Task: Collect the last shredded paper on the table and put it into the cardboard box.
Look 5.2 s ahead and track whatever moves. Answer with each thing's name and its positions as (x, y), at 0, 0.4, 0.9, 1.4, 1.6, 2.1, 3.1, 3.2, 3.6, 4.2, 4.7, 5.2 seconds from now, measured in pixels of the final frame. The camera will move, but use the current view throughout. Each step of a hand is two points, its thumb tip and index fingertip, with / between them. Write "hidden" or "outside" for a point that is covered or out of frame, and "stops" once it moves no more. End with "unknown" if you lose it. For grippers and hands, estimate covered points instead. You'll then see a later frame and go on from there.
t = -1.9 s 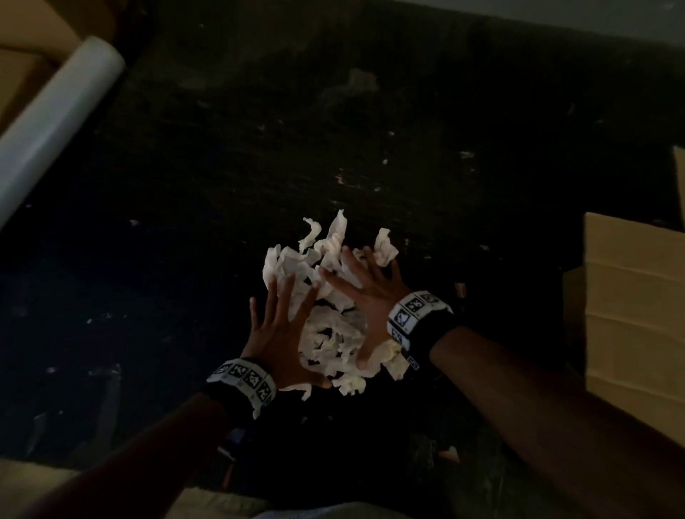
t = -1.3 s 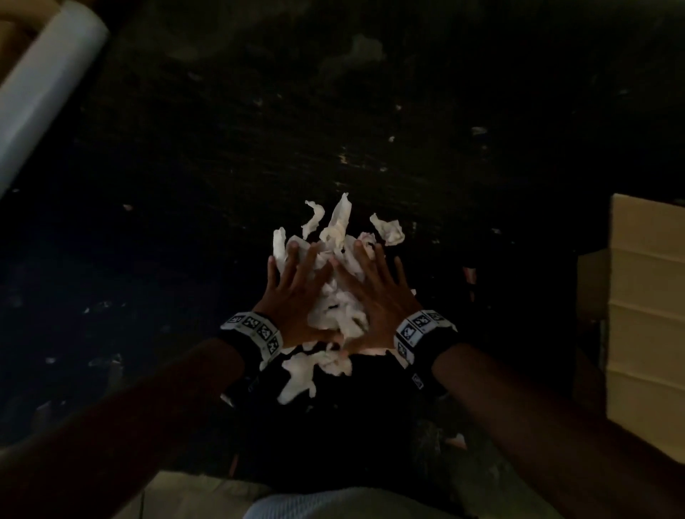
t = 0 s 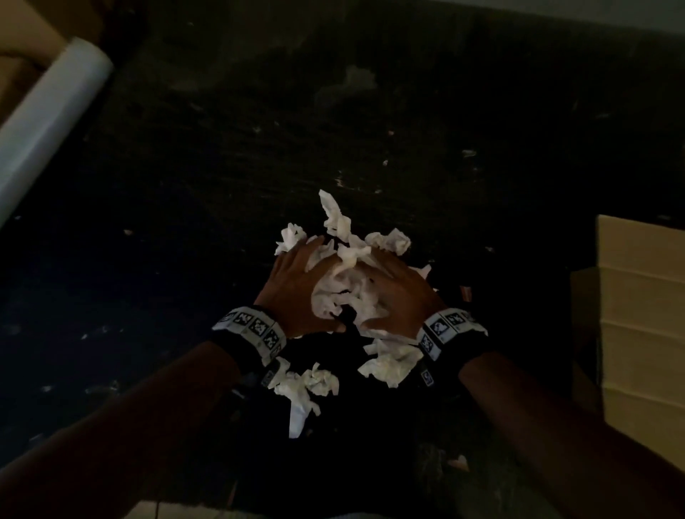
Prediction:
bunch of shredded white paper: (348, 280) (353, 288) (340, 307) (337, 320) (337, 321) (327, 318) (331, 325) (333, 327) (337, 328) (333, 336) (337, 338) (341, 343)
left hand: (344, 327)/(340, 255) (342, 244)/(332, 195) (359, 286)/(355, 250) (310, 424)/(311, 308) (318, 412)/(321, 307) (321, 359)/(317, 251) (328, 368)/(328, 324) (323, 369)/(327, 329) (294, 354)/(323, 325) (311, 364)/(318, 314) (337, 390)/(323, 297) (324, 421)/(322, 311)
right hand: (361, 326)/(358, 262) (380, 374)/(394, 278) (363, 343)/(380, 271) (394, 372)/(382, 266) (380, 358)/(356, 259) (372, 362)/(325, 269) (342, 338)/(322, 283) (344, 333)/(330, 286) (359, 335)/(346, 303) (367, 347)/(361, 301) (342, 294)/(340, 243) (392, 393)/(375, 287)

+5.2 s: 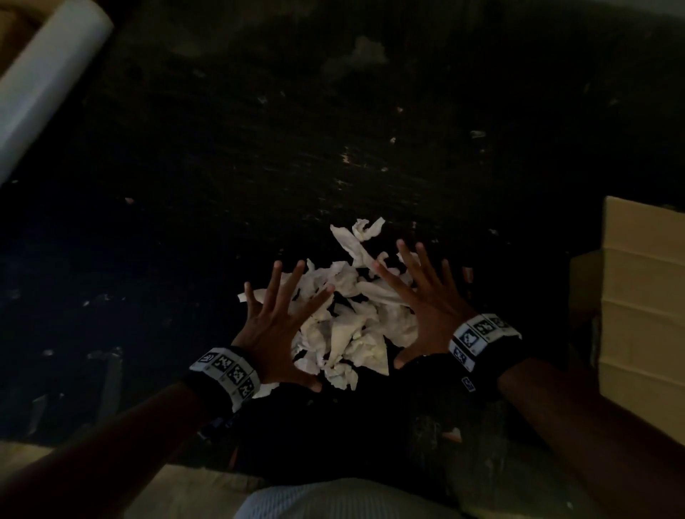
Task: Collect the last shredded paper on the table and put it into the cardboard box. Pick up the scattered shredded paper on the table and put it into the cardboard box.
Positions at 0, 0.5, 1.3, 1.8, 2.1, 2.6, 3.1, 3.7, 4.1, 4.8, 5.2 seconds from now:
bunch of shredded white paper: (345, 317) (344, 305) (339, 284) (345, 248) (405, 205) outside (679, 297) (608, 296) (648, 317) outside outside
long flat white paper strip: hidden hidden (371, 325) (378, 318) (381, 313) stops
left hand: (326, 390)/(326, 285) (347, 346)/(356, 296) (318, 303)/(345, 283) (316, 303)/(356, 283) (409, 296)/(476, 274) outside outside outside outside (481, 373)/(463, 285) (357, 421)/(310, 339)
right hand: (393, 366)/(380, 262) (342, 318)/(335, 250) (363, 284)/(348, 264) (380, 267)/(364, 237) (495, 260)/(493, 210) outside outside outside outside (598, 366)/(603, 288) (396, 363)/(432, 298)

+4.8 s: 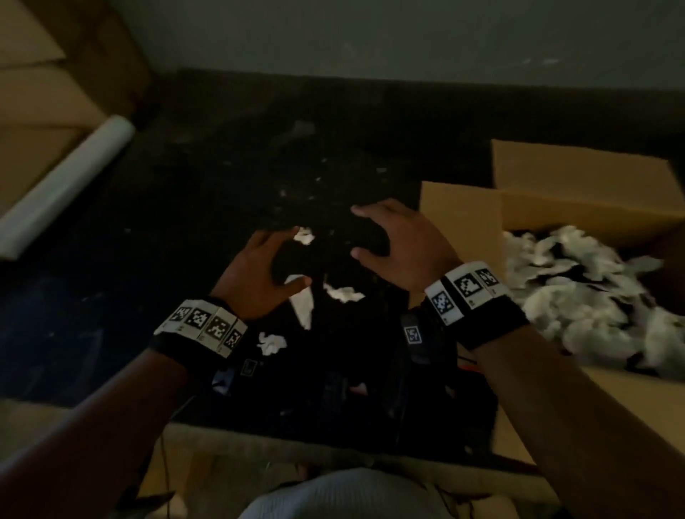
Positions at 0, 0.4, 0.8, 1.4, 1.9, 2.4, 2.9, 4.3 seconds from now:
long flat white paper strip: (302, 301) (302, 301) (280, 301) (294, 281) (281, 253) (284, 289) (278, 289) (283, 283)
small crumpled white paper scrap: (304, 235) (304, 235) (304, 235) (304, 235) (320, 230) hidden hidden hidden
small crumpled white paper scrap: (272, 344) (272, 344) (272, 344) (231, 336) (224, 327) (224, 327) (246, 358) (232, 328)
crumpled white paper wad: (207, 331) (207, 331) (224, 300) (247, 282) (234, 255) (222, 313) (234, 312) (226, 306)
thin twisted white paper scrap: (344, 293) (344, 293) (323, 294) hidden hidden hidden hidden hidden
left hand: (308, 279)/(295, 226) (262, 362)/(232, 303) (274, 341)/(266, 298) (247, 300)/(262, 279) (236, 273)/(248, 253) (234, 348)/(244, 322) (263, 373)/(269, 328) (234, 334)/(244, 304)
right hand: (354, 250)/(355, 207) (298, 320)/(327, 272) (292, 309)/(292, 284) (313, 276)/(303, 267) (296, 244)/(291, 232) (298, 280)/(287, 273) (299, 293)/(290, 285) (289, 311)/(281, 296)

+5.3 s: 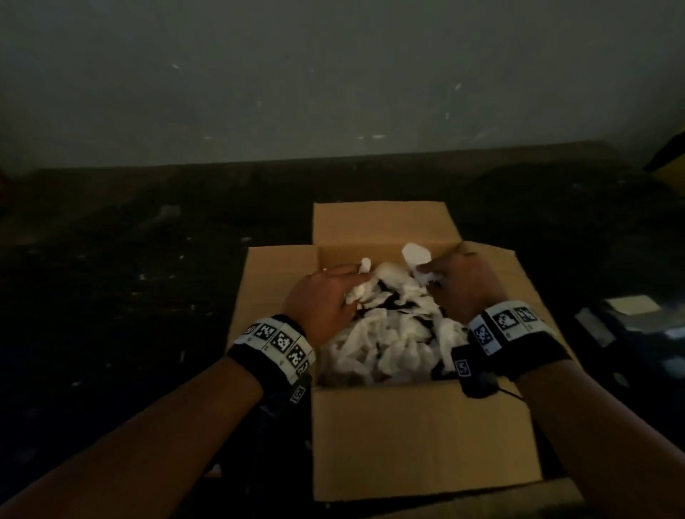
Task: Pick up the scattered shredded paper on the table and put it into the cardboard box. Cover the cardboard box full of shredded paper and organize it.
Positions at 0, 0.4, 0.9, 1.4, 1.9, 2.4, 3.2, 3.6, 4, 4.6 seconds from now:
bunch of shredded white paper: (391, 330) (400, 327) (393, 334) (397, 328) (399, 330) (416, 330) stops
brown cardboard box: (398, 342) (398, 342) (398, 342) (398, 342) (398, 342) (398, 342) (399, 340) (389, 333) (390, 318) (391, 317)
left hand: (360, 298)/(372, 274) (408, 345)/(395, 265) (383, 343)/(378, 289) (400, 351)/(391, 279) (364, 341)/(369, 292) (364, 304)/(346, 259) (349, 287)/(323, 241) (309, 394)/(344, 360) (335, 403)/(345, 362) (378, 352)/(371, 312)
right hand: (431, 283)/(421, 274) (417, 335)/(407, 271) (420, 335)/(396, 279) (422, 328)/(399, 276) (436, 317)/(419, 282) (480, 289)/(483, 247) (564, 271)/(567, 224) (530, 373)/(491, 330) (516, 391)/(494, 335) (481, 329)/(488, 263)

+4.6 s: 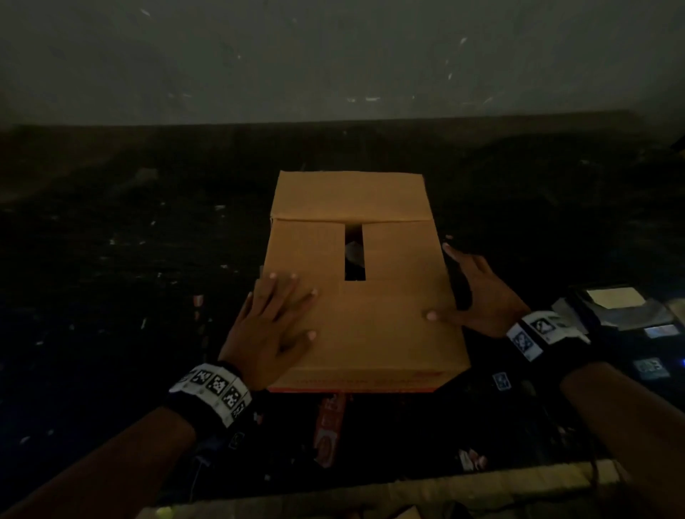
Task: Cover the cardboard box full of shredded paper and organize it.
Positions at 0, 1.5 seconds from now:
brown cardboard box: (359, 294) (322, 319)
left hand: (312, 333)/(312, 291) (273, 366)/(227, 290)
right hand: (425, 314)/(447, 243) (384, 344)/(413, 280)

